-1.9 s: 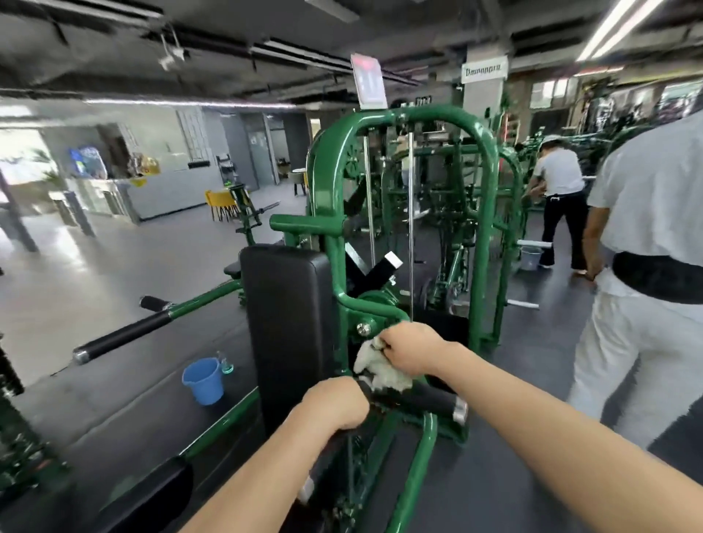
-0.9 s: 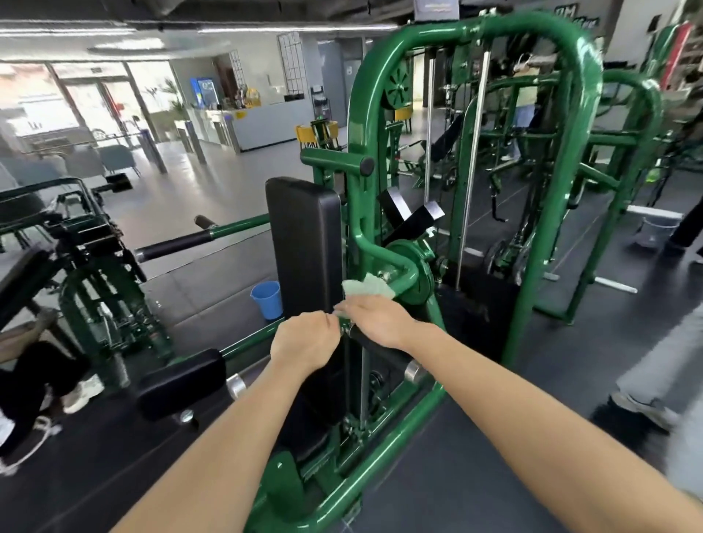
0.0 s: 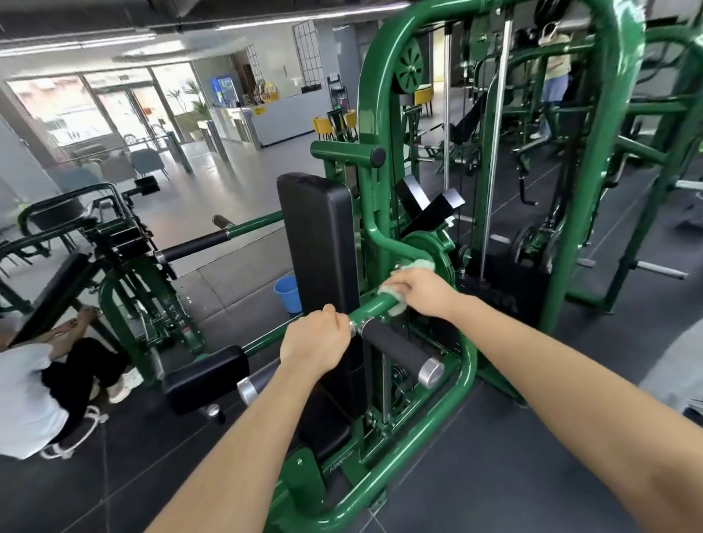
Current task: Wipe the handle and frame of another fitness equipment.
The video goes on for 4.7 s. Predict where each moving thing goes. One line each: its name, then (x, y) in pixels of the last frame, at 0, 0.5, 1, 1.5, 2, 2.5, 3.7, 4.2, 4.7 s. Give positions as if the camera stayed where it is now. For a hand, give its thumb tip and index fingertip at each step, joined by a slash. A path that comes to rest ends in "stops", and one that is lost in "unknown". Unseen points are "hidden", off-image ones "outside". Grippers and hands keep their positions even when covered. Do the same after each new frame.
light green cleaning cloth: (406, 279) (384, 289) (360, 294) (374, 289) (414, 266) (426, 283) (452, 262) (406, 242) (391, 248)
left hand: (334, 320)/(329, 327) (330, 324)/(330, 327) (323, 332)/(332, 337) (332, 311)/(332, 314) (347, 298)/(345, 299) (347, 297)/(346, 299) (410, 266)/(400, 277) (408, 267)/(400, 272) (409, 268)/(410, 288)
right hand: (400, 287)/(384, 291) (380, 300)/(363, 303) (349, 313)/(334, 312) (364, 311)/(348, 312) (405, 289)/(389, 283) (414, 298)/(420, 289) (441, 277)/(440, 259) (424, 254)/(405, 254) (406, 248)/(399, 238)

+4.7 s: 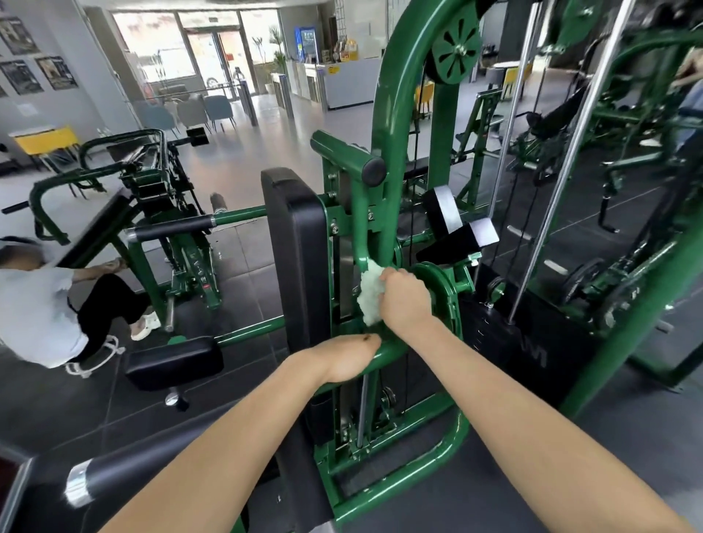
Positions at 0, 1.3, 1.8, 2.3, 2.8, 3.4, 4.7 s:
light green cleaning cloth: (372, 292) (352, 193) (358, 209) (358, 255) (403, 148) (326, 143) (352, 158)
left hand: (378, 334)/(377, 356) (323, 205)/(324, 196) (324, 206)/(322, 199) (324, 201)/(321, 196) (332, 190)/(330, 170) (319, 183)/(323, 167) (326, 178)/(321, 177)
right hand: (390, 297)/(387, 281) (374, 201)/(376, 188) (369, 218)/(371, 205) (360, 258)/(372, 251) (413, 158)/(418, 149) (339, 149)/(337, 156) (370, 165)/(346, 156)

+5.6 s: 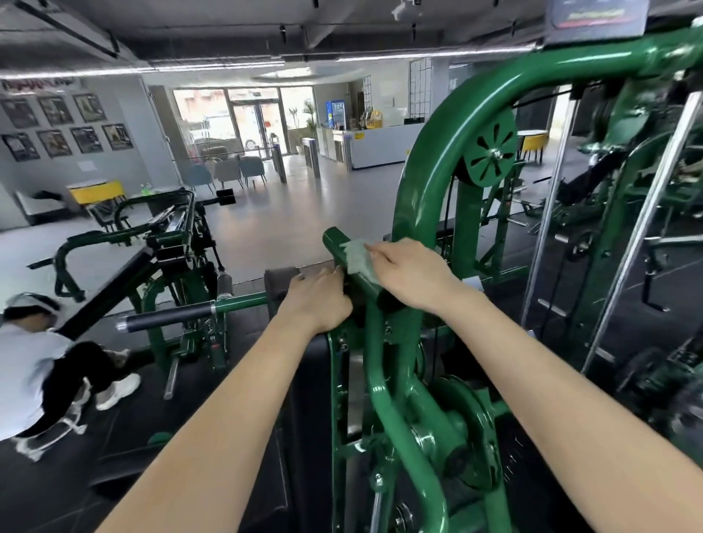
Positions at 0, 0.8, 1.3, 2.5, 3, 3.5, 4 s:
light green cleaning cloth: (361, 260) (403, 228) (394, 248) (561, 41) (614, 28) (648, 24) (566, 47)
left hand: (340, 295)/(342, 281) (346, 260)/(345, 248) (379, 242)/(378, 233) (519, 96)/(518, 56) (518, 97)/(523, 52) (491, 116)/(499, 62) (480, 132)/(479, 77)
right hand: (378, 251)/(367, 264) (428, 224)/(416, 208) (413, 269)/(397, 263) (559, 82)/(558, 51) (596, 77)/(589, 63) (627, 77)/(619, 77) (564, 87)/(559, 55)

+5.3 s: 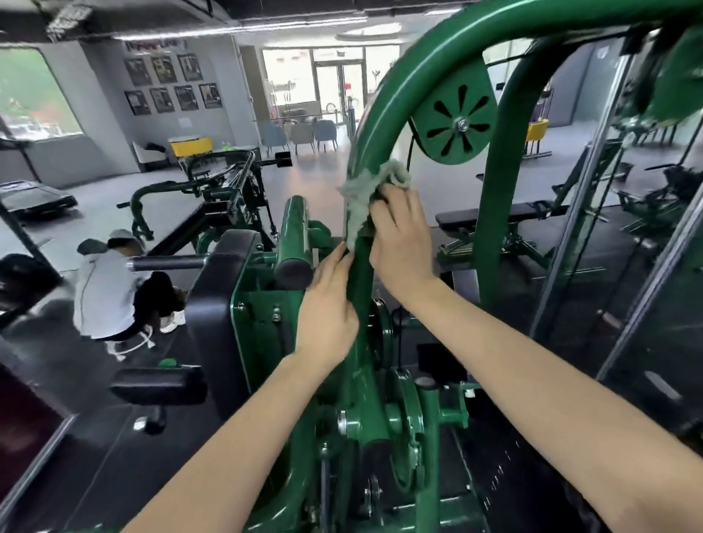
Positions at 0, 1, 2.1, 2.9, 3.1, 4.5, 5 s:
light green cleaning cloth: (370, 194) (366, 339) (365, 400) (368, 377) (365, 388) (371, 410) (368, 329)
left hand: (333, 302)/(348, 250) (340, 354)/(343, 354) (336, 367)/(341, 368) (345, 365)/(346, 371) (340, 368)/(345, 372) (343, 362)/(361, 365) (340, 281)/(362, 277)
right hand: (382, 220)/(373, 206) (365, 388)/(354, 363) (379, 432)/(366, 399) (365, 412)/(352, 394) (365, 430)/(354, 414) (378, 527)/(366, 449) (381, 331)/(368, 312)

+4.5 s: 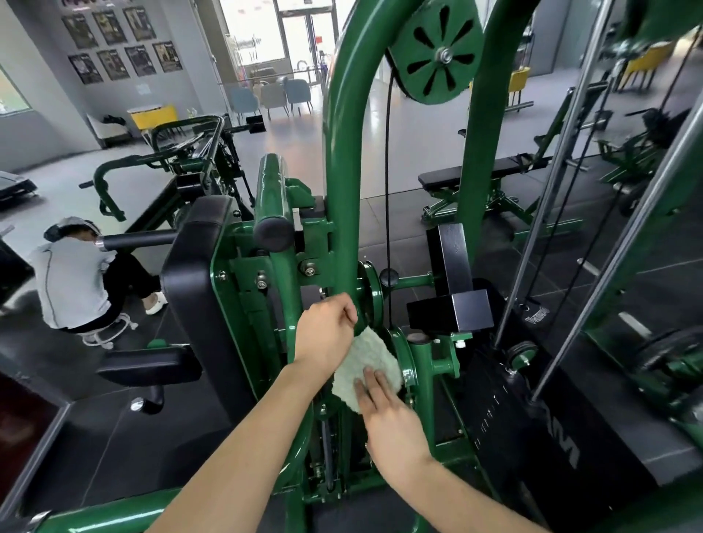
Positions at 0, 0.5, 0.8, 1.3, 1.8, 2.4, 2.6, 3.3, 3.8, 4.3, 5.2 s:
light green cleaning cloth: (366, 368) (358, 287) outside outside outside (318, 164) (319, 173) (452, 25) (483, 17) (430, 46) (536, 75)
left hand: (335, 323)/(354, 325) (325, 238)/(348, 231) (327, 99)/(329, 63) (380, 79)/outside (354, 149)/(313, 132) (284, 148)/(282, 128) (297, 131)/(294, 109) (380, 50)/outside (377, 51)/outside (374, 51)/outside (504, 54)/outside
right hand: (380, 472)/(364, 404) (371, 288)/(357, 270) outside outside (365, 18)/outside (342, 216)/(342, 205) (331, 211)/(334, 216) (442, 83)/(435, 56) (477, 50)/(471, 44) (398, 95)/(397, 77) (545, 114)/(548, 79)

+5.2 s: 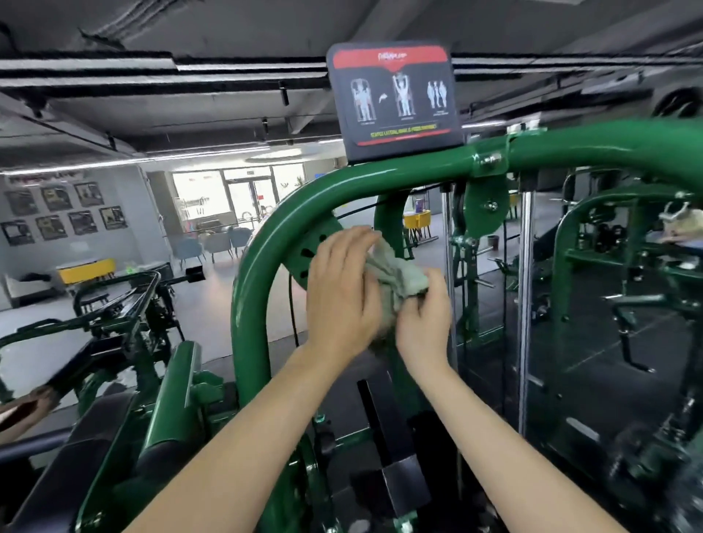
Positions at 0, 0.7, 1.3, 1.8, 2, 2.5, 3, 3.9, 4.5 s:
light green cleaning cloth: (394, 280) (489, 198) (492, 222) (485, 200) (473, 219) (337, 340) (256, 499) outside outside
left hand: (364, 274)/(373, 236) (454, 215)/(459, 204) (453, 224)/(451, 205) (454, 225)/(471, 219) (447, 243)/(463, 238) (344, 352)/(342, 349) (237, 502)/(262, 501) outside outside
right hand: (413, 300)/(406, 278) (482, 242)/(477, 209) (489, 237)/(488, 226) (467, 227)/(473, 207) (466, 250)/(457, 232) (340, 383)/(329, 345) (266, 485)/(280, 439) outside outside

